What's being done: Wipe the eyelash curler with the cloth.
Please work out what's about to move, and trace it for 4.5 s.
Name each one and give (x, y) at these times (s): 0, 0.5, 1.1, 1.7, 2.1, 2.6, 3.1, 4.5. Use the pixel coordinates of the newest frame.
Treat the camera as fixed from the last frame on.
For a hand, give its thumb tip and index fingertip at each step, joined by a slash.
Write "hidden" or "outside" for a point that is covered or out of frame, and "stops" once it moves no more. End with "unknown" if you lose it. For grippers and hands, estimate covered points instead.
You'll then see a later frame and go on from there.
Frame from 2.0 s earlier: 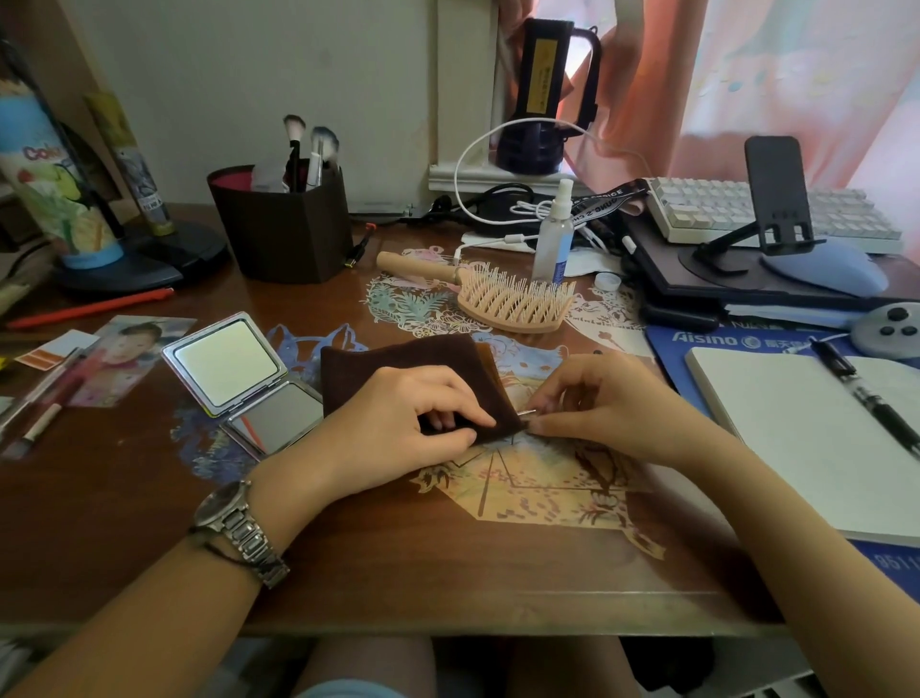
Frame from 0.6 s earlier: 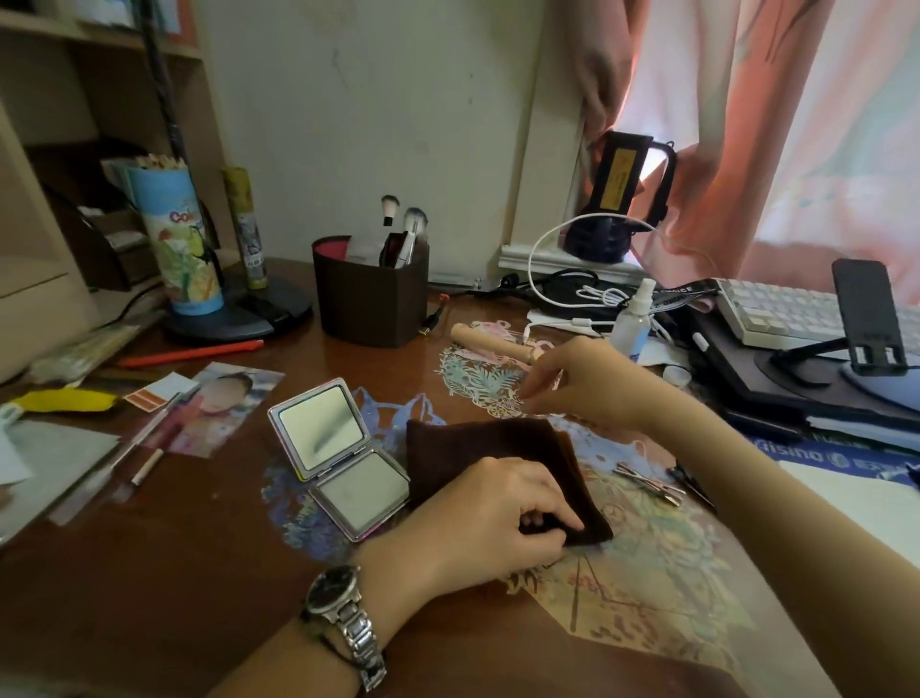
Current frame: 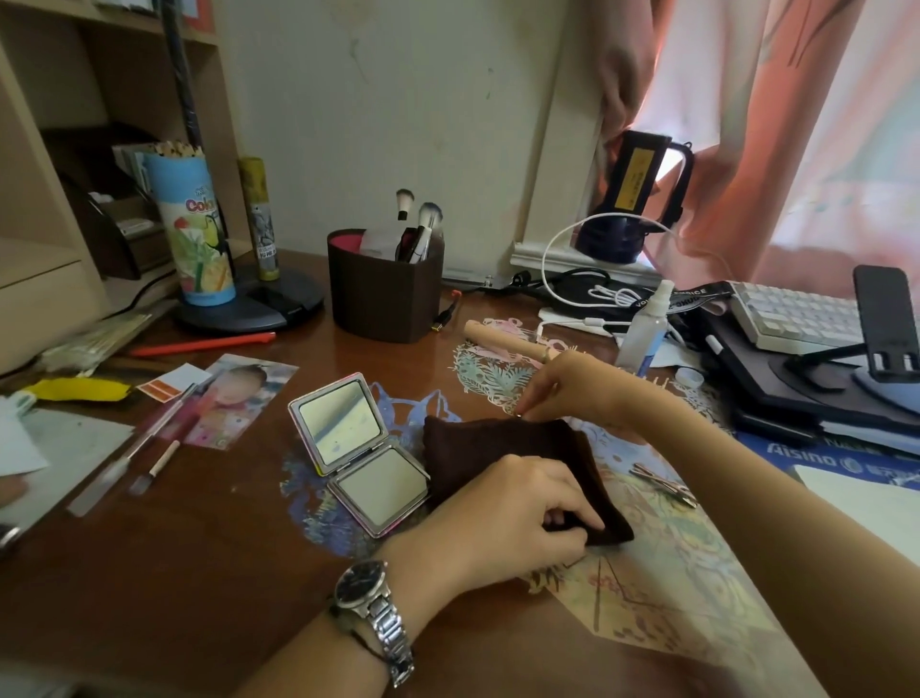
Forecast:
dark brown folded cloth: (515, 458) (519, 457) (520, 457) (535, 461) stops
metal eyelash curler: hidden hidden (664, 461) (678, 523) (654, 537) (652, 543) (623, 546) (649, 544)
right hand: (526, 418)/(516, 412) (525, 406)/(523, 402) (648, 441)/(636, 429) (688, 502)/(687, 499) (677, 534)/(691, 528) (680, 547)/(683, 540) (638, 547)/(641, 540) (667, 552)/(667, 542)

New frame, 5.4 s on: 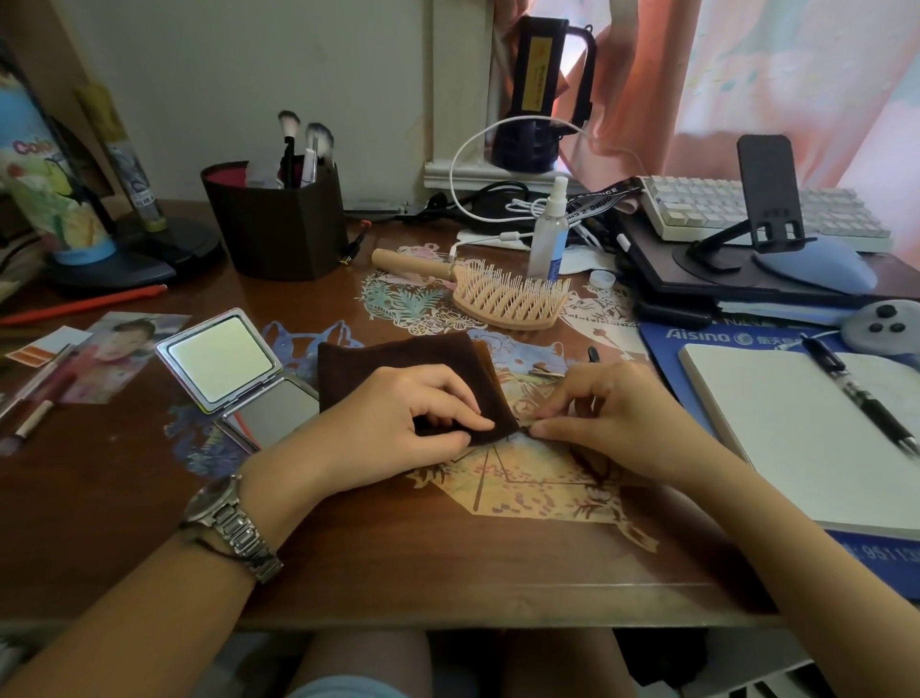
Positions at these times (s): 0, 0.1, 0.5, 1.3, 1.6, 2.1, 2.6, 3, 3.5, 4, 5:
metal eyelash curler: (525, 429) (531, 425) (541, 422) (539, 427) (536, 428) (524, 432) (513, 431) (512, 432) (538, 419) (537, 420) (564, 389)
right hand: (532, 429)/(535, 424) (548, 426)/(553, 421) (566, 416)/(574, 419) (567, 432)/(577, 414) (566, 433)/(569, 420) (538, 431)/(540, 426) (514, 425)/(512, 421) (515, 430)/(519, 427) (552, 418)/(556, 414) (550, 430)/(545, 411) (576, 404)/(591, 404)

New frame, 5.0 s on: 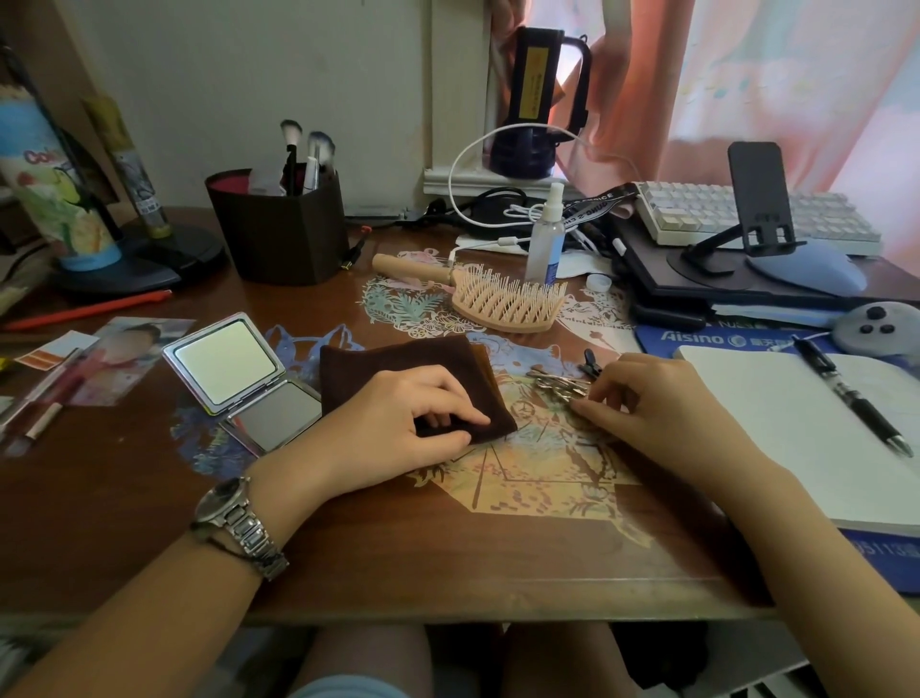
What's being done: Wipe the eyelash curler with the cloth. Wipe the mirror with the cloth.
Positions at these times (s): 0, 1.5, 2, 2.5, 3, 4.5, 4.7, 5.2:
dark brown folded cloth: (415, 373) (381, 389) (384, 384) (386, 393) (388, 394) (371, 405) (361, 418) (342, 423)
pink folding compact mirror: (249, 390) (231, 390) (226, 403) (247, 449) (237, 466) (216, 481) (200, 484) (167, 488)
left hand: (470, 435)/(496, 418) (227, 371)/(218, 300) (172, 360)/(202, 317) (206, 429)/(219, 383) (202, 489)/(229, 387) (233, 497)/(236, 404) stops
right hand: (572, 405)/(587, 404) (347, 469)/(353, 436) (349, 421)/(359, 417) (345, 442)/(352, 424) (344, 454)/(343, 421) (309, 456)/(297, 422) (302, 479)/(290, 442) (284, 478)/(265, 443)

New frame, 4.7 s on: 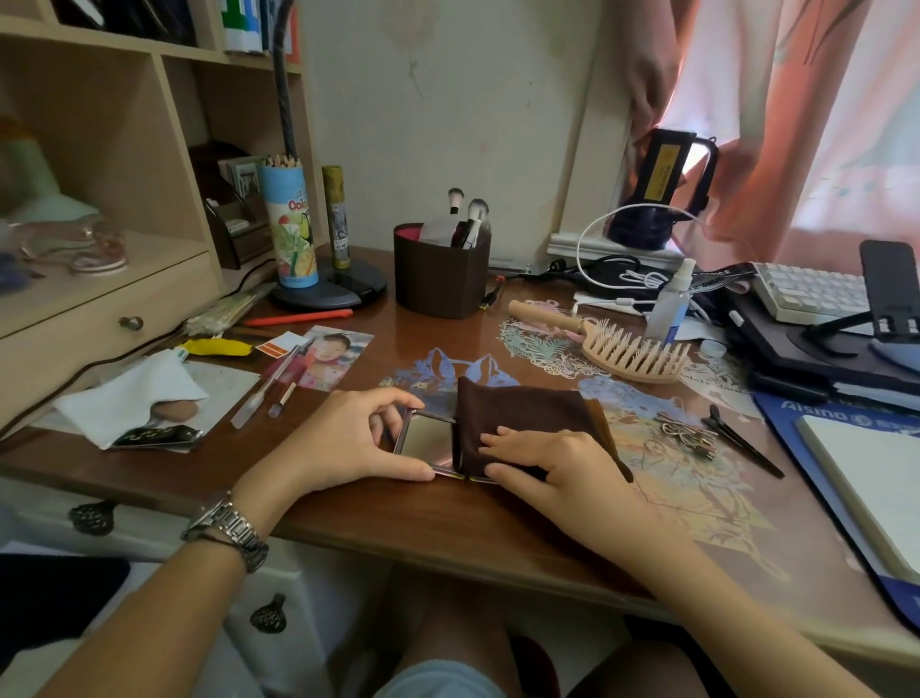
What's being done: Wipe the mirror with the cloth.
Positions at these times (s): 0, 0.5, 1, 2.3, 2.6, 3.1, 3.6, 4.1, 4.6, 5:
dark brown folded cloth: (536, 427) (524, 428) (505, 420) (473, 422) (501, 423) (513, 429) (521, 430) (518, 406) (516, 359) (516, 365)
pink folding compact mirror: (454, 449) (436, 447) (412, 447) (419, 455) stops
left hand: (434, 471)/(429, 402) (430, 472)/(429, 404) (405, 452)/(419, 386) (380, 407)/(393, 405) (383, 409)/(396, 409) (428, 402)/(435, 373) (449, 416)/(466, 402) (471, 391)/(480, 355) (471, 353)/(487, 315) (472, 357)/(486, 330)
right hand: (488, 468)/(475, 438) (476, 464)/(461, 435) (453, 461)/(439, 426) (435, 461)/(420, 437) (478, 461)/(458, 434) (558, 423)/(564, 394) (558, 434)/(547, 407) (554, 411)/(543, 375) (553, 376)/(551, 341) (555, 380)/(553, 348)

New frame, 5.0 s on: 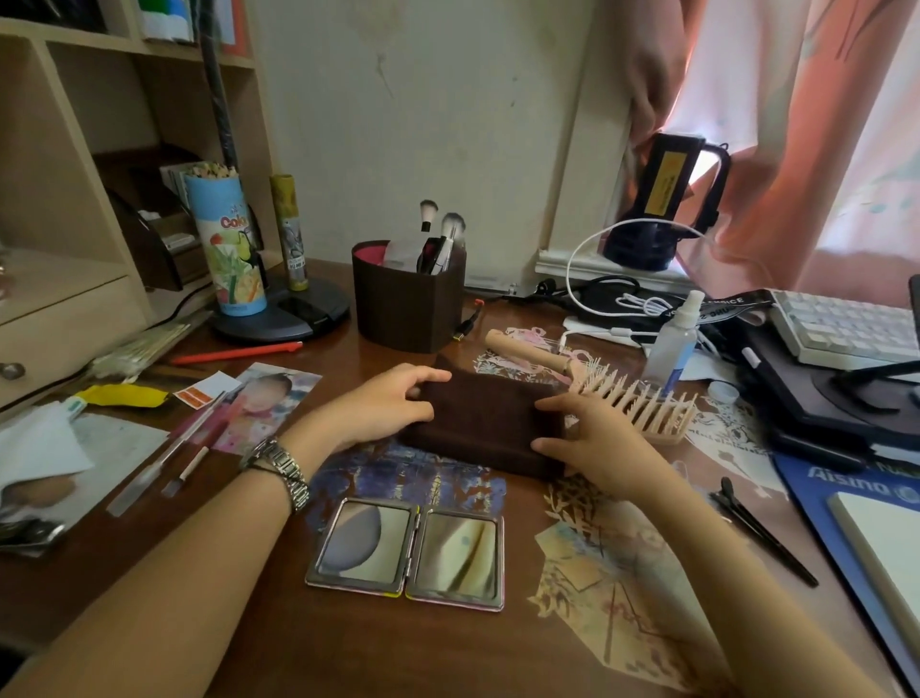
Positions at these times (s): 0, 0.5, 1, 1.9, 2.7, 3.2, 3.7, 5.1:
pink folding compact mirror: (410, 554) (410, 554) (415, 544) (433, 510) (483, 514) (490, 521) (486, 528) (455, 519)
left hand: (435, 406)/(455, 371) (428, 392)/(431, 344) (354, 579)/(385, 468) (368, 558)/(381, 458) (464, 537)/(471, 456) (457, 557)/(473, 511) (448, 549)/(463, 503) (449, 560)/(449, 475)
right hand: (532, 439)/(533, 396) (539, 434)/(546, 399) (495, 624)/(491, 511) (501, 581)/(515, 480) (504, 582)/(524, 489) (512, 582)/(530, 467) (506, 591)/(525, 503) (510, 585)/(511, 555)

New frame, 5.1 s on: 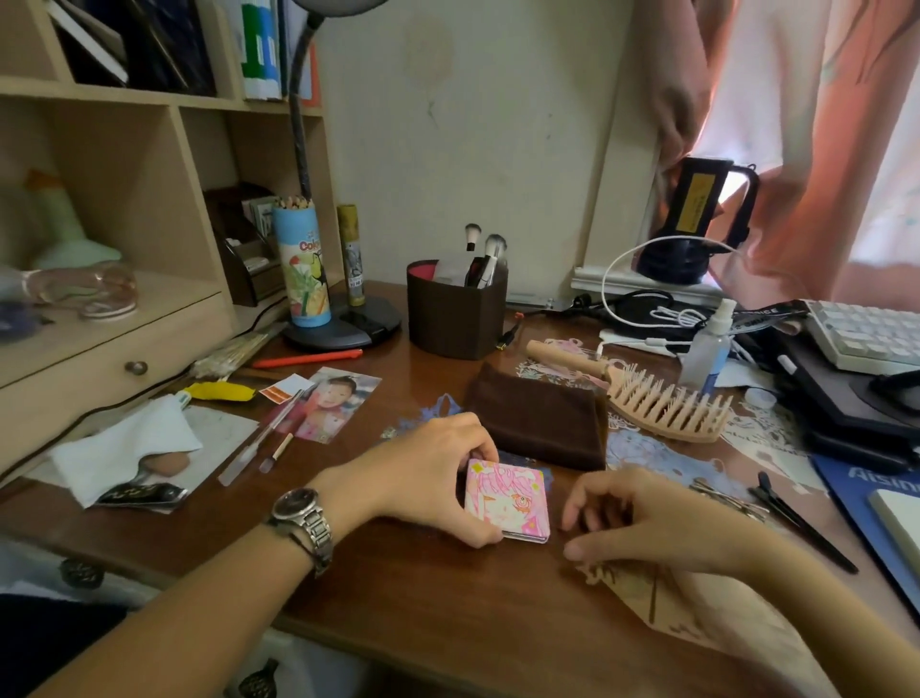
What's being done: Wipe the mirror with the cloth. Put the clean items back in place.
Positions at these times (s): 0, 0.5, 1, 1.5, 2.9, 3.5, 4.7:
pink folding compact mirror: (506, 499) (419, 371) stops
wooden paddle hairbrush: (641, 394) (641, 394) (641, 394) (641, 394) (630, 388) (606, 384) (595, 377)
left hand: (503, 531)/(501, 460) (415, 390)/(415, 350) (419, 387)/(426, 352) (416, 388)/(425, 350) (591, 405)/(593, 385) (583, 427)/(588, 408) (582, 427)/(586, 408)
right hand: (560, 549)/(559, 526) (541, 527)/(546, 498) (538, 525)/(560, 509) (544, 530)/(566, 517) (665, 417)/(666, 390) (626, 413)/(623, 354) (607, 378)/(586, 341)

